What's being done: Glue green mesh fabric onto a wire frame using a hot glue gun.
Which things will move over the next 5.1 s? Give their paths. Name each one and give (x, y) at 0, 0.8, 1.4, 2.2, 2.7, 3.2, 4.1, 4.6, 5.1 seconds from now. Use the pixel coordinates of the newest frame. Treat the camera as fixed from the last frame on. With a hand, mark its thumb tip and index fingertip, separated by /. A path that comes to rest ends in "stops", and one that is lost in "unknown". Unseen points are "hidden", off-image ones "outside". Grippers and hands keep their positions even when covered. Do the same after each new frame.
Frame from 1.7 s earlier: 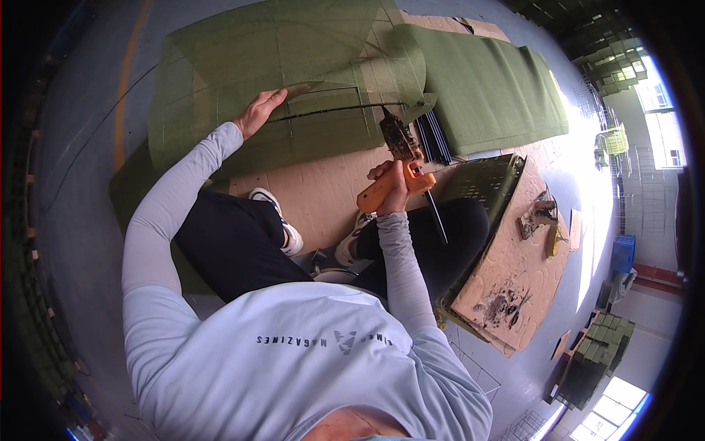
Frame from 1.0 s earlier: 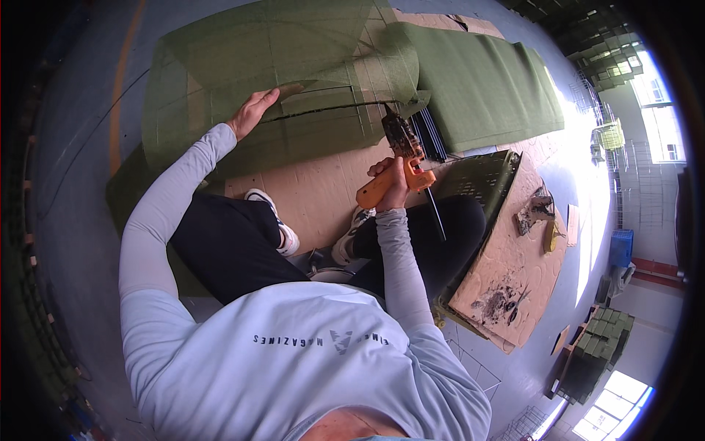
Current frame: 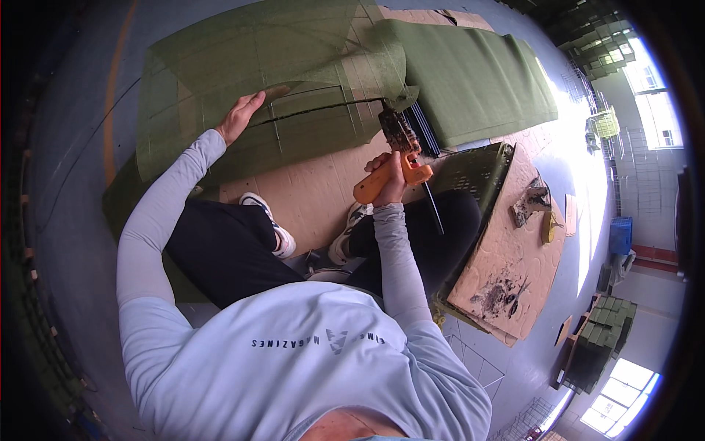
orange hot glue gun: (404, 159) (414, 158) (422, 157) (418, 158) (410, 159) (402, 160) (396, 162) (373, 164) (346, 168)
right hand: (396, 154)/(385, 157) (407, 152)/(396, 152) (415, 150)/(403, 153) (412, 151)/(400, 153) (403, 153)/(390, 157) (396, 155)/(385, 159) (390, 157)/(378, 164) (364, 164)/(356, 163) (338, 167)/(329, 174)

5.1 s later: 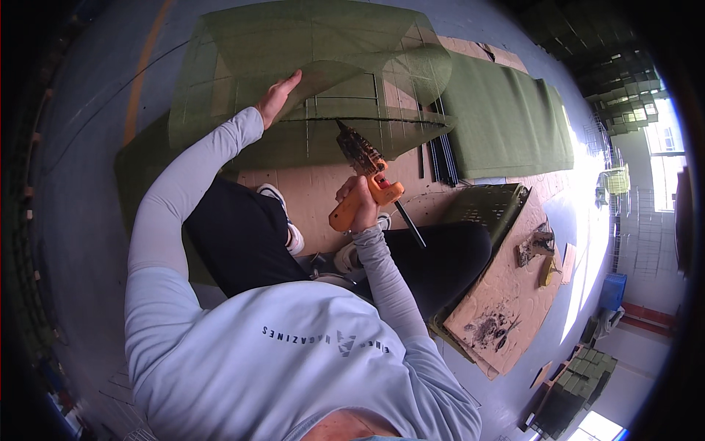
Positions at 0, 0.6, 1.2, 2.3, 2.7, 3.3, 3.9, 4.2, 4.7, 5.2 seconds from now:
orange hot glue gun: (370, 180) (351, 175) (349, 174) (346, 173) (344, 172) (366, 177) (430, 190) (553, 235) (521, 254) (527, 263)
translucent green mesh sheet: (312, 73) (312, 74) (311, 72) (310, 72) (313, 72) (312, 71) (319, 72) (318, 67) (307, 57) (316, 63)
left hand: (298, 71)/(300, 73) (299, 73)/(301, 73) (300, 70)/(303, 74) (299, 72)/(302, 72) (301, 71)/(306, 74) (298, 70)/(302, 74) (299, 72)/(301, 72) (280, 73)/(281, 73) (275, 70)/(278, 70) (284, 76)/(284, 76)
right hand: (363, 178)/(353, 183) (342, 177)/(334, 184) (339, 177)/(332, 182) (337, 176)/(331, 183) (335, 175)/(329, 182) (356, 177)/(349, 182) (425, 189)/(417, 184) (554, 233)/(546, 217) (534, 261)/(526, 258) (525, 183)/(508, 194)

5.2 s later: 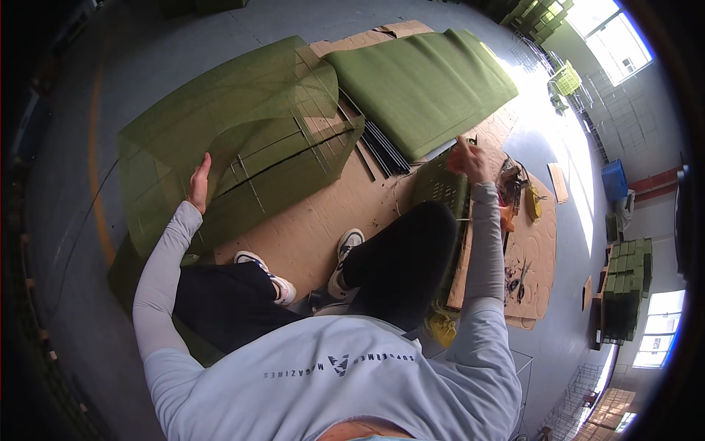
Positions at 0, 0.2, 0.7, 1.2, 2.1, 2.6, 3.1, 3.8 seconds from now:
translucent green mesh sheet: (226, 132) (231, 129) (233, 129) (247, 128) (261, 128) stops
left hand: (203, 158)/(207, 155) (207, 156)/(210, 154) (220, 161)/(227, 159) (242, 188)/(247, 173) (249, 193)/(254, 185) (249, 194)/(255, 185) stops
right hand: (461, 138)/(451, 157) (361, 91)/(369, 115) (356, 100)/(357, 104) (367, 128)/(367, 128) (365, 135)/(363, 135) (362, 139)/(366, 138) (360, 140)/(358, 139) (353, 142)/(352, 142)

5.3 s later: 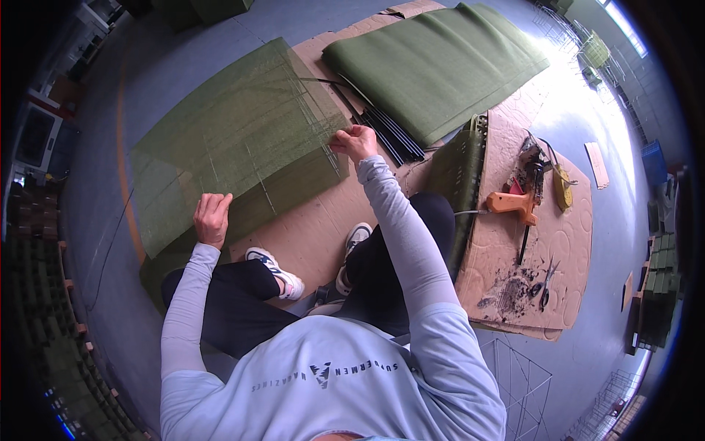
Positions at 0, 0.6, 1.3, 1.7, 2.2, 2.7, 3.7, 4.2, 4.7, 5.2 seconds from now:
left hand: (227, 204)/(229, 197) (232, 205)/(234, 199) (235, 205)/(237, 195) (314, 165)/(316, 162) (332, 138)/(333, 139) (331, 138)/(331, 139) (319, 145)/(318, 146) stops

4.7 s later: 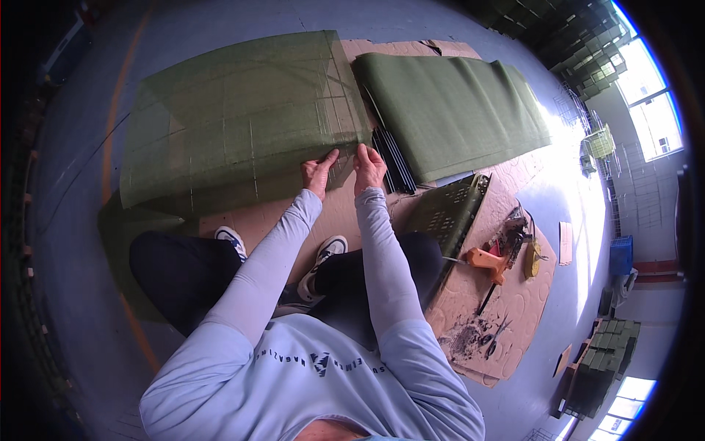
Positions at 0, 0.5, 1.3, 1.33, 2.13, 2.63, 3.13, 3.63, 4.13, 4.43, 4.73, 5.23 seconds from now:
left hand: (336, 152)/(333, 150) (335, 153)/(334, 153) (324, 154)/(321, 157) (323, 154)/(321, 157) (311, 156)/(309, 158) (312, 157)/(311, 160) (318, 157)/(317, 161) (327, 151)/(325, 158) (328, 156)/(324, 163) (330, 152)/(328, 158) (326, 154)/(327, 153) (313, 164)/(315, 162)
right hand: (362, 145)/(359, 148) (350, 147)/(348, 153) (342, 151)/(343, 156) (339, 153)/(340, 158) (336, 149)/(338, 157) (336, 148)/(336, 153) (337, 150)/(339, 157) (337, 149)/(338, 155) (352, 149)/(348, 167) (327, 144)/(348, 105) (321, 166)/(340, 112) (308, 166)/(333, 114)

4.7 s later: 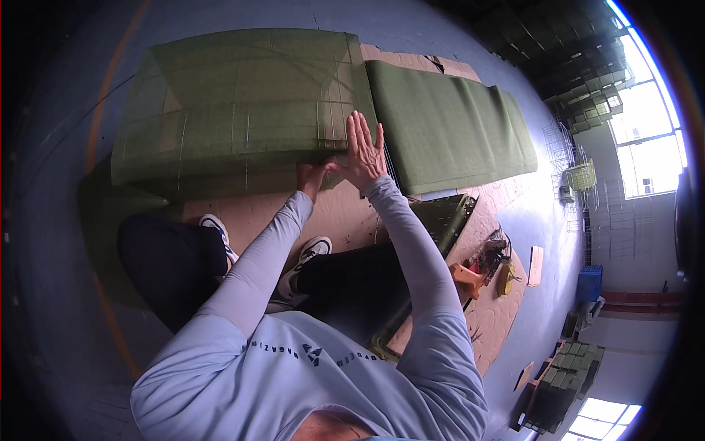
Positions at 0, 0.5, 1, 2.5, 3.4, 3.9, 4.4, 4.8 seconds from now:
translucent green mesh sheet: (247, 106) (246, 105) (247, 104) (236, 105) stops
left hand: (330, 156)/(330, 154) (317, 164)/(318, 162) (317, 166)/(317, 165) (285, 158)/(288, 166) (279, 164)/(280, 164) (271, 159)/(270, 172) (258, 157)/(253, 182) (255, 161)/(249, 189)

